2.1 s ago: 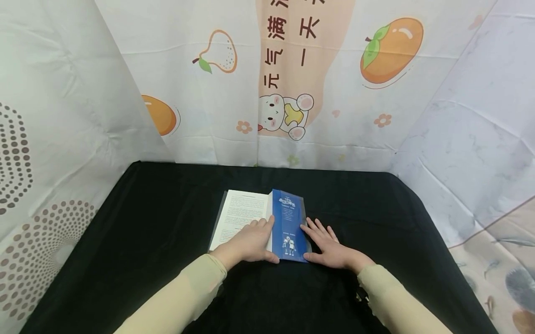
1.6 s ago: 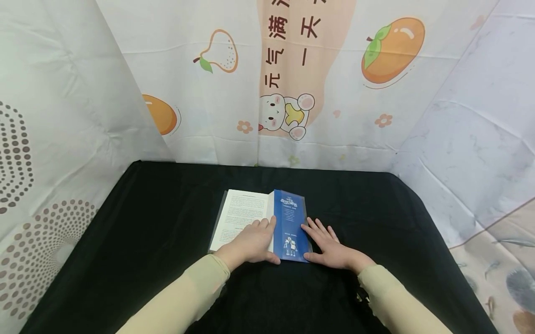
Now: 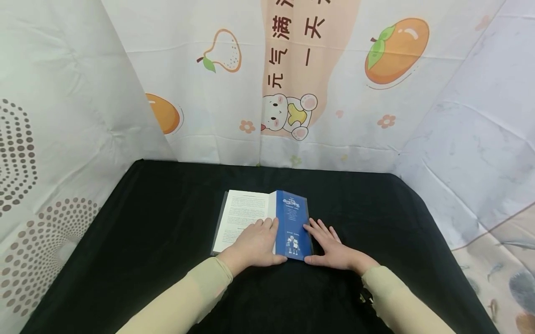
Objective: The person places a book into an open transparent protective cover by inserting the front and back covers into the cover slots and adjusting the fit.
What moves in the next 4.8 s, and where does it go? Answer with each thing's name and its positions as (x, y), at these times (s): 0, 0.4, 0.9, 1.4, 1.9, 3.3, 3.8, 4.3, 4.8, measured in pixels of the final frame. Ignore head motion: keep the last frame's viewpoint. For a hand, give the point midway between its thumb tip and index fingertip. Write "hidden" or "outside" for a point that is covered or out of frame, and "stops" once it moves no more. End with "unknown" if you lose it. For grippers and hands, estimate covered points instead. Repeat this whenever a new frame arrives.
transparent book cover: (305, 227) (306, 227) (307, 224) (309, 222) (312, 220) (310, 215) (309, 212) (309, 210) (303, 207)
left hand: (287, 240) (288, 240) (288, 240) (289, 239) (288, 239) (280, 235) (266, 232) (245, 224) (249, 222)

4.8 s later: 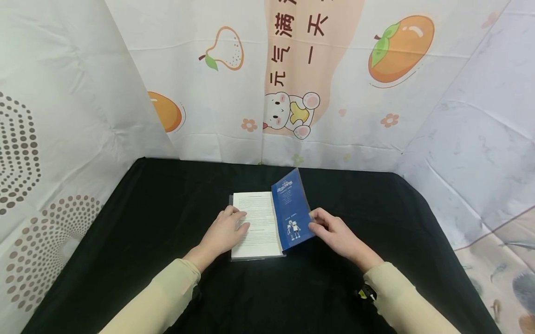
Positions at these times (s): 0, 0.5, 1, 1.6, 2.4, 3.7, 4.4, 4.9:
blue paperback book: (269, 221) (261, 224) (257, 224) (261, 223) stops
transparent book cover: (305, 206) (280, 210) (269, 219) (266, 220) (261, 220) (261, 220) (265, 220) (267, 218)
left hand: (250, 221) (249, 211) (246, 201) (255, 200) (250, 203) (248, 197) (265, 210) (267, 207)
right hand: (314, 225) (292, 225) (275, 239) (268, 245) (277, 247) (278, 246) (282, 241) (282, 240)

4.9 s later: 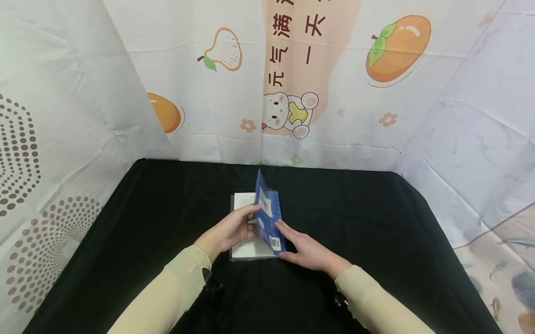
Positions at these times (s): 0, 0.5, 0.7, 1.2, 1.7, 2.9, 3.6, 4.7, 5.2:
blue paperback book: (262, 223) (272, 219) (272, 219) (266, 220) (263, 224) (259, 223) (258, 225) (263, 229) (266, 232)
transparent book cover: (267, 218) (298, 205) (300, 204) (289, 203) (272, 212) (261, 221) (258, 225) (263, 229) (266, 232)
left hand: (266, 207) (279, 217) (281, 223) (282, 228) (258, 216) (250, 208) (240, 210) (251, 221) (256, 225)
right hand: (282, 239) (293, 227) (299, 229) (306, 220) (293, 226) (280, 236) (278, 248) (294, 236) (292, 235)

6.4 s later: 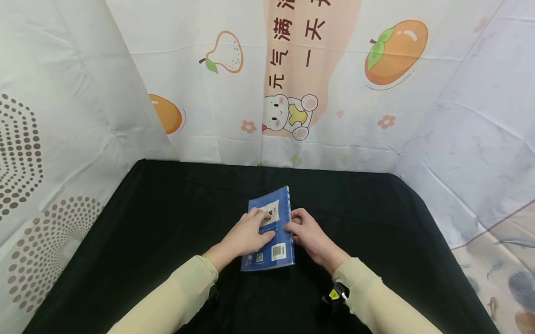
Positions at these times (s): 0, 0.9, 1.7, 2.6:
blue paperback book: (271, 232) (265, 225) (274, 219) (275, 229)
transparent book cover: (271, 232) (265, 225) (274, 219) (275, 229)
left hand: (278, 225) (275, 214) (267, 211) (257, 221)
right hand: (291, 221) (281, 213) (294, 212) (298, 225)

